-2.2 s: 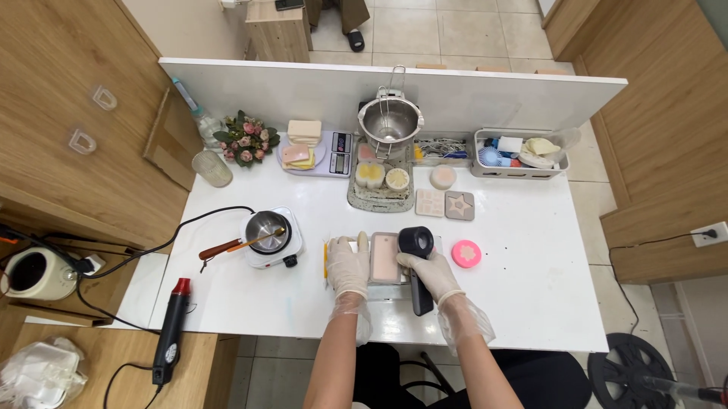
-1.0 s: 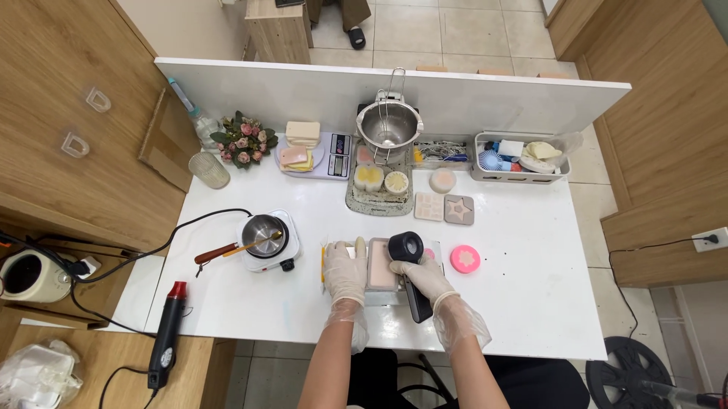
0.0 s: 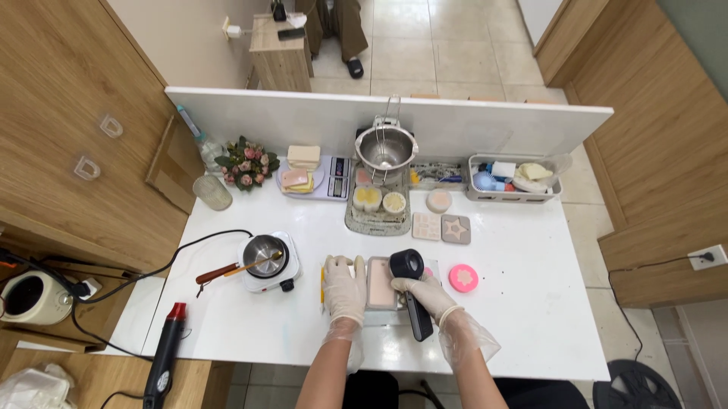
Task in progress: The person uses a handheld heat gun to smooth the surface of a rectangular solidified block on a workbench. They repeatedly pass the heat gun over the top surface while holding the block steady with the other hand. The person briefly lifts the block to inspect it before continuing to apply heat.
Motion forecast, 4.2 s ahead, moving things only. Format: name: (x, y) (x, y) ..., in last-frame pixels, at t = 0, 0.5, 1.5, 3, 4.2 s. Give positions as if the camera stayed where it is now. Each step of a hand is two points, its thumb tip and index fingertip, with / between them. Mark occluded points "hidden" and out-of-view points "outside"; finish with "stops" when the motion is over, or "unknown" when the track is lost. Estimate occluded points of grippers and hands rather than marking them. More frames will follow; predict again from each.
left hand: (360, 258)/(351, 261) (365, 264)/(362, 267) (367, 266)/(364, 269) (368, 263)/(362, 269) (367, 271)/(357, 262)

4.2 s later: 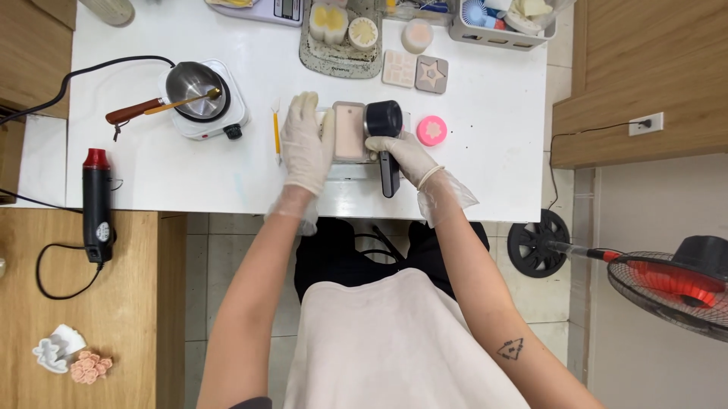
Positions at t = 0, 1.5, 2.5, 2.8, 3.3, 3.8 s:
black handheld fan-style blower: (386, 141) (426, 139) (412, 133) (414, 131) (420, 134) (408, 143)
left hand: (329, 115)/(317, 105) (375, 160)/(344, 126) (374, 154)/(344, 121) (376, 157)/(348, 123) (372, 149)/(338, 116) (378, 155)/(346, 117)
right hand: (371, 142)/(369, 145) (409, 141)/(406, 142) (397, 133)/(394, 134) (398, 130)/(394, 133) (405, 132)/(400, 132) (394, 140)/(393, 141)

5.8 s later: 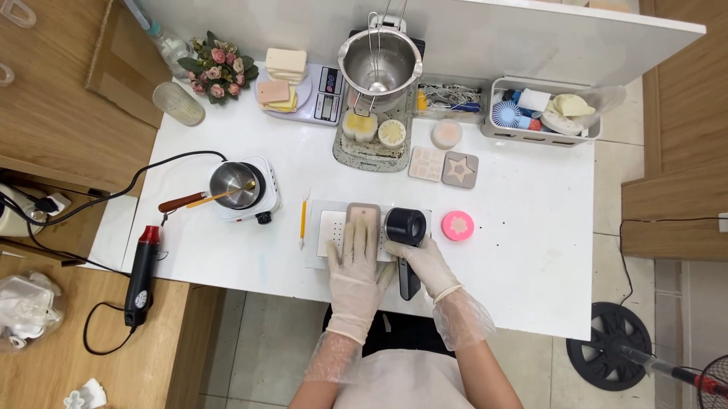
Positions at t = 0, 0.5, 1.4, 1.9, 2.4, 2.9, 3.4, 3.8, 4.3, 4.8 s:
black handheld fan-style blower: (406, 248) (411, 250) (417, 258) (421, 254) (436, 258) (431, 259) (420, 271) stops
left hand: (394, 265)/(369, 221) (401, 269)/(373, 212) (394, 242)/(371, 204) (396, 244)/(377, 206) (399, 245)/(376, 209) (403, 245)/(374, 205) (390, 239)/(376, 205) stops
right hand: (389, 245)/(393, 240) (395, 246)/(398, 241) (400, 252)/(398, 252) (403, 249)/(403, 248) (418, 253)/(418, 253) (412, 252)/(412, 251) (402, 267)/(403, 263) (400, 266)/(402, 263) (400, 271)/(401, 267) (401, 271)/(402, 269)

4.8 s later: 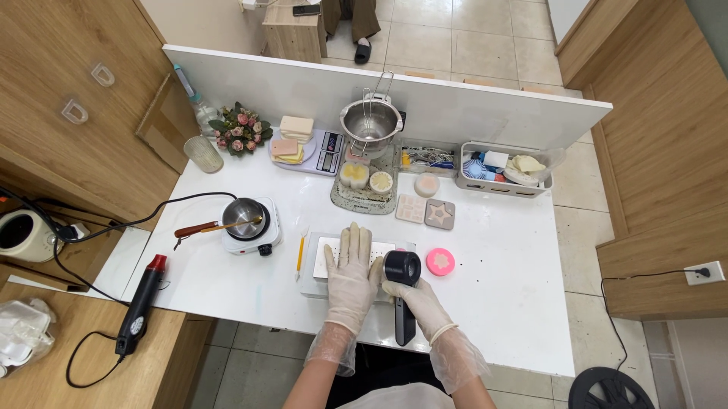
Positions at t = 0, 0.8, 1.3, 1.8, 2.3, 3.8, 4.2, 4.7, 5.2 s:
black handheld fan-style blower: (403, 291) (401, 291) (400, 290) (404, 284) (414, 287) (407, 290) (412, 293) (421, 284) (421, 282)
left hand: (381, 262)/(364, 230) (380, 266)/(364, 232) (378, 267)/(363, 232) (379, 274)/(360, 243) (379, 293)/(360, 259) (380, 300)/(356, 263) (383, 305)/(359, 267) (378, 319)/(347, 278) (376, 303)/(346, 267)
right hand: (386, 285)/(388, 287) (385, 285)/(388, 289) (384, 284)/(387, 287) (389, 277)/(385, 277) (399, 282)/(398, 285) (393, 283)/(394, 287) (398, 284)/(397, 289) (408, 275)/(407, 281) (408, 271)/(406, 280)

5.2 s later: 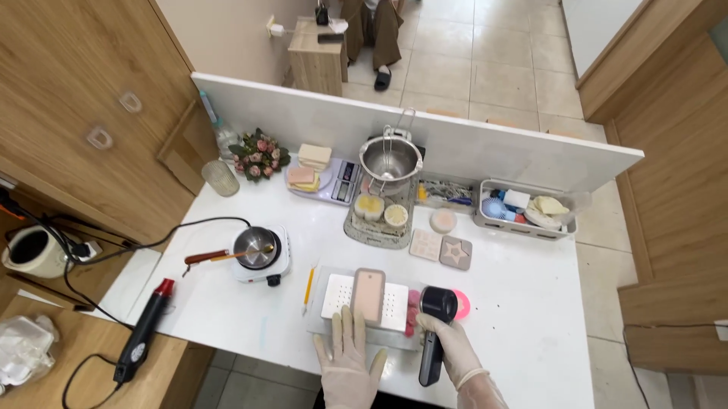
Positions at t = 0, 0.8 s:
black handheld fan-style blower: (435, 328) (416, 351)
left hand: (385, 349)/(356, 307) (375, 292)/(330, 263)
right hand: (421, 315)/(418, 324) (399, 345)/(393, 343)

